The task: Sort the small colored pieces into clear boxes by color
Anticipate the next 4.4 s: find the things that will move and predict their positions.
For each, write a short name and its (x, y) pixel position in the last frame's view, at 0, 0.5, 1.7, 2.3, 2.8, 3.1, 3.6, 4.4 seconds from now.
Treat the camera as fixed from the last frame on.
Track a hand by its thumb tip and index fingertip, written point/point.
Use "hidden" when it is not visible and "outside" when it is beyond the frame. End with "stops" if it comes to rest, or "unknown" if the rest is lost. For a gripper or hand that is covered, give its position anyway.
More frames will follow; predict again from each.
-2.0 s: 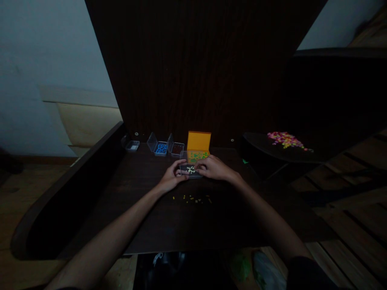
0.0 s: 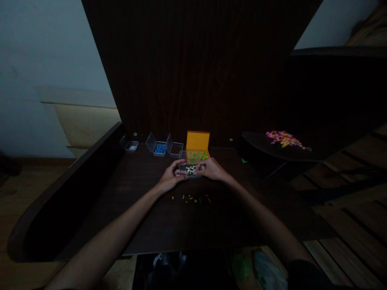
right hand: (195, 173)/(196, 173) (199, 172)/(198, 172) (198, 204)/(197, 202) (197, 191)/(197, 190) (181, 172)/(185, 168) (181, 172)/(185, 170) (185, 168)/(186, 168) (189, 169)/(187, 170)

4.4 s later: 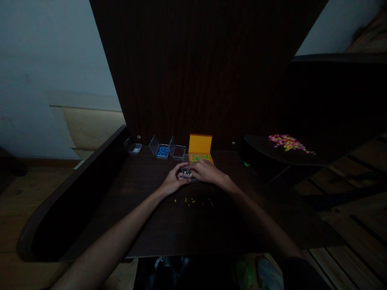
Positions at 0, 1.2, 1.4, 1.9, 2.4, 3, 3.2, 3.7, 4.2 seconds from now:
left hand: (191, 182)/(189, 165) (191, 181)/(189, 165) (191, 181)/(188, 164) (192, 182)/(189, 165) (192, 183)/(189, 165) (192, 183)/(189, 165) (192, 182)/(189, 165) (191, 181)/(184, 168) (186, 177)/(170, 156)
right hand: (191, 172)/(189, 172) (194, 200)/(192, 200) (195, 197)/(194, 197) (188, 176)/(189, 176) (188, 177)/(187, 178) (189, 177)/(187, 178) (193, 174)/(189, 175) (214, 169)/(211, 170) (212, 174)/(208, 173)

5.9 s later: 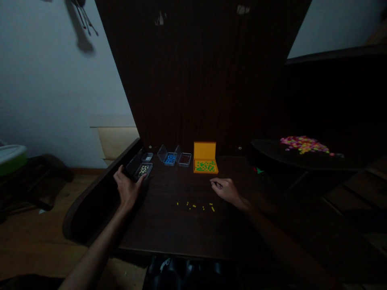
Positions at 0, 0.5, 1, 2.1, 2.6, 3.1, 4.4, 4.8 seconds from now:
clear box with white label: (148, 157) (148, 156) (149, 157) (197, 171) (203, 182) (196, 180) stops
left hand: (145, 173)/(124, 164) (152, 161)/(150, 157) (152, 159)/(150, 160) (186, 179)/(193, 178) (197, 189)/(200, 181) (195, 186)/(194, 170) (194, 184)/(190, 169) (194, 185)/(191, 169)
right hand: (212, 183)/(209, 183) (213, 182)/(210, 182) (213, 182)/(210, 182) (213, 173)/(210, 169) (210, 175)/(208, 178) (208, 184)/(205, 185) (210, 204)/(208, 203) (208, 204)/(207, 203)

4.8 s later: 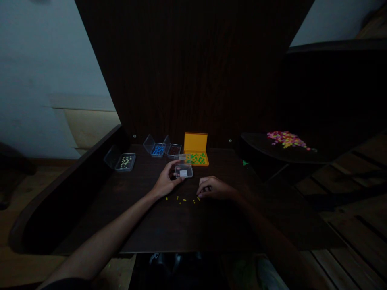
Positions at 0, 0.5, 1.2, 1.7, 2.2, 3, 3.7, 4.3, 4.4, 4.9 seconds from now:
right hand: (198, 198)/(197, 197) (203, 198)/(198, 193) (201, 200)/(199, 201) (202, 201)/(195, 198) (202, 194)/(196, 191) (204, 196)/(202, 193) (200, 200)/(200, 199) (195, 181)/(195, 180) (192, 178)/(191, 177) (191, 178)/(188, 176)

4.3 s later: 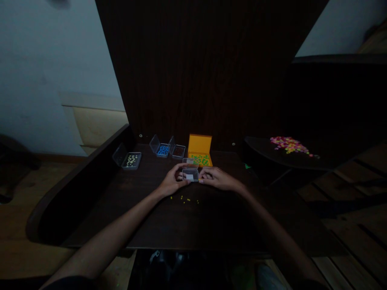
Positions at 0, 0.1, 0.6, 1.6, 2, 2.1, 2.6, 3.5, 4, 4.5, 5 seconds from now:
right hand: (199, 182)/(199, 181) (196, 178)/(196, 178) (195, 178)/(192, 176) (197, 177)/(193, 177) (197, 177)/(193, 176) (197, 177)/(193, 177) (197, 179)/(194, 177) (198, 205)/(199, 201) (199, 204)/(201, 204) (200, 204)/(199, 206) (195, 177)/(196, 179)

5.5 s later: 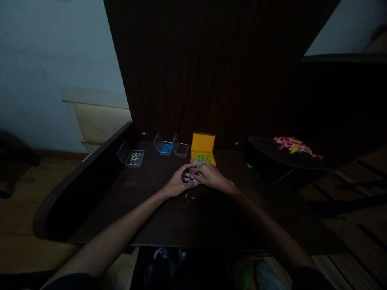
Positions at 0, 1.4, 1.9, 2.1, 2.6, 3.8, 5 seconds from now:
clear box with white label: (195, 176) (195, 174) (194, 173) (194, 174) (193, 174) (189, 170) (192, 173)
small yellow piece: (193, 197) (193, 197) (193, 195) (197, 175) hidden hidden hidden
left hand: (199, 186)/(196, 168) (197, 183)/(194, 166) (195, 181)/(192, 164) (195, 182)/(193, 165) (196, 183)/(194, 165) (190, 177)/(187, 161) (194, 182)/(192, 164)
right hand: (191, 177)/(192, 177) (197, 187)/(196, 188) (197, 196)/(195, 195) (198, 177)/(197, 178) (193, 173)/(191, 172) (188, 194)/(186, 194) (193, 173)/(188, 171)

